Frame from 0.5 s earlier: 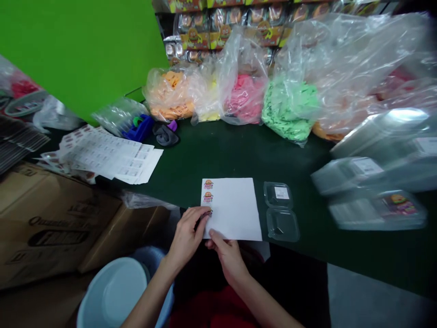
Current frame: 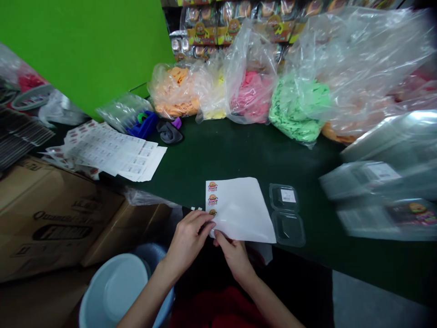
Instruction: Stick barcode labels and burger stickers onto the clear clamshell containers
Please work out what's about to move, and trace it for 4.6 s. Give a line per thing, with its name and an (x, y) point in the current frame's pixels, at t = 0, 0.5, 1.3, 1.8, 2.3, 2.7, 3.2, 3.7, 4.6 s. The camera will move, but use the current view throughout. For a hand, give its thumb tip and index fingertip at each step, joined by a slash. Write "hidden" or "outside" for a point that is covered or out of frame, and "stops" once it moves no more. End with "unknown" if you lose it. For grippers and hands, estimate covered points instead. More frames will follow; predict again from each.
white burger sticker sheet: (238, 210) (240, 207) (236, 195) (232, 181) stops
burger sticker: (213, 214) (215, 212) (209, 190) (224, 201) (244, 224) (258, 206) (285, 214) (290, 224) (290, 221)
left hand: (213, 223)/(216, 220) (210, 212)/(212, 217) (205, 190)/(207, 192) (217, 216)/(226, 206) (243, 216)/(243, 220) (256, 204)/(256, 208) (287, 209)/(270, 184) (294, 218)/(276, 190) (289, 219)/(290, 202)
right hand: (214, 232)/(215, 240) (220, 231)/(221, 245) (216, 216)/(220, 228) (234, 211)/(224, 214) (245, 223)/(247, 225) (301, 229)/(296, 218) (318, 236)/(311, 223) (319, 236)/(311, 227) (300, 236)/(292, 224)

